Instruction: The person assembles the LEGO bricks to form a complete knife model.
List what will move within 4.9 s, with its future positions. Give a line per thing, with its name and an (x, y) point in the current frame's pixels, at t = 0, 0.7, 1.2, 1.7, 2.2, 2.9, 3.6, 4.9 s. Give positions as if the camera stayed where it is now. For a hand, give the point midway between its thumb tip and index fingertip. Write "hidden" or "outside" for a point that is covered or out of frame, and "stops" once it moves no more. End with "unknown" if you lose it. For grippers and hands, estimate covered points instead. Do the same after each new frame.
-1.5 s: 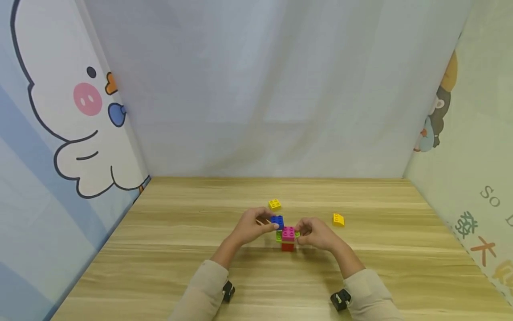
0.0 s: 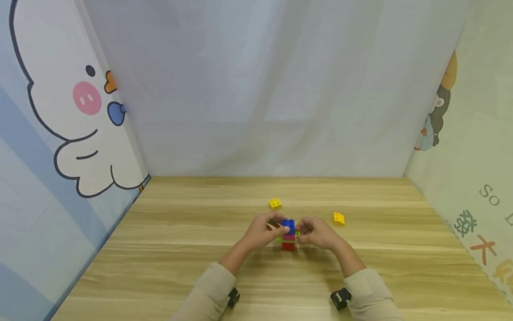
left hand: (283, 220) (285, 222) (285, 222) (285, 223) (284, 220) (278, 216) (269, 205) (270, 200)

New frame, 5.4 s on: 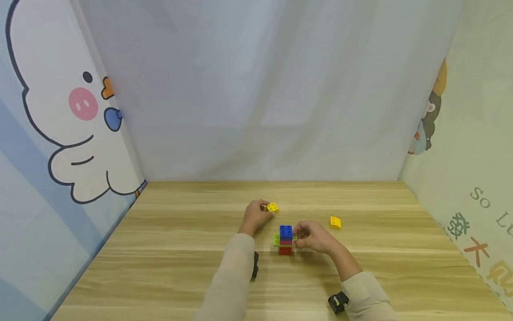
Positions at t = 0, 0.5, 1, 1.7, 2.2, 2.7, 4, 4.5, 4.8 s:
yellow square brick: (272, 208) (274, 199) (273, 205) (273, 213) (270, 217) (270, 218) (284, 222) stops
left hand: (268, 205) (269, 197) (268, 201) (268, 210) (267, 213) (266, 216) (278, 217) (279, 221) (281, 220)

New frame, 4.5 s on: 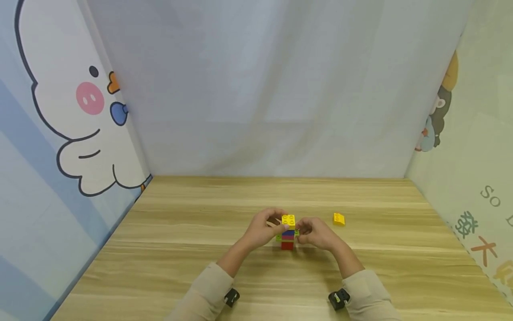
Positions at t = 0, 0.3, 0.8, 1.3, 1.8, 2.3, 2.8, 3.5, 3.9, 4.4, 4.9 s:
left hand: (283, 217) (284, 216) (284, 217) (282, 217) (281, 219) (283, 219) (280, 219) (275, 227) stops

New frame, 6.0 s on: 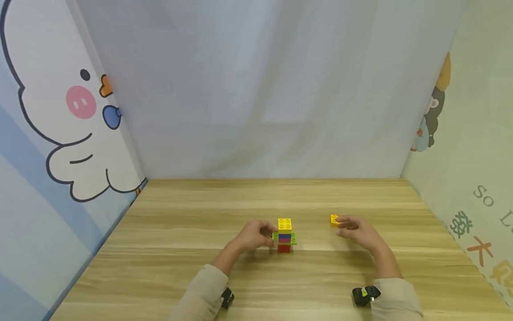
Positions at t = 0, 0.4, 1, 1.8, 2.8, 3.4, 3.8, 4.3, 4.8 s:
yellow sloped brick: (335, 220) (335, 220) (336, 221) (338, 221) (330, 221) (317, 223) (304, 220) (289, 222) (284, 224)
right hand: (328, 221) (333, 215) (329, 218) (331, 218) (323, 217) (311, 221) (300, 218) (286, 219) (280, 220)

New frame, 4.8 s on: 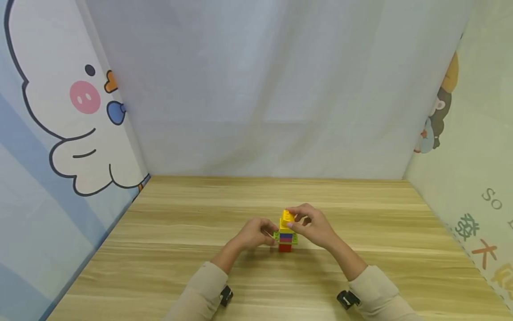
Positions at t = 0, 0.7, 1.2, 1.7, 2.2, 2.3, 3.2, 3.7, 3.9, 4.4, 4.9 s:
blue square brick: (286, 235) (286, 235) (286, 235) (286, 235) (286, 235) (286, 235) (283, 226) (285, 217) stops
yellow square brick: (285, 228) (285, 228) (285, 228) (285, 228) (285, 228) (285, 228) (283, 220) (286, 210) (286, 209) (284, 209) (283, 213)
yellow sloped brick: (288, 218) (285, 217) (286, 218) (285, 219) (285, 219) (283, 218) (283, 211) (286, 202) (286, 202) (284, 203) (283, 208)
red, green and pink brick assembly: (285, 243) (285, 243) (285, 243) (285, 243) (285, 243) (285, 243) (283, 238) (284, 232) stops

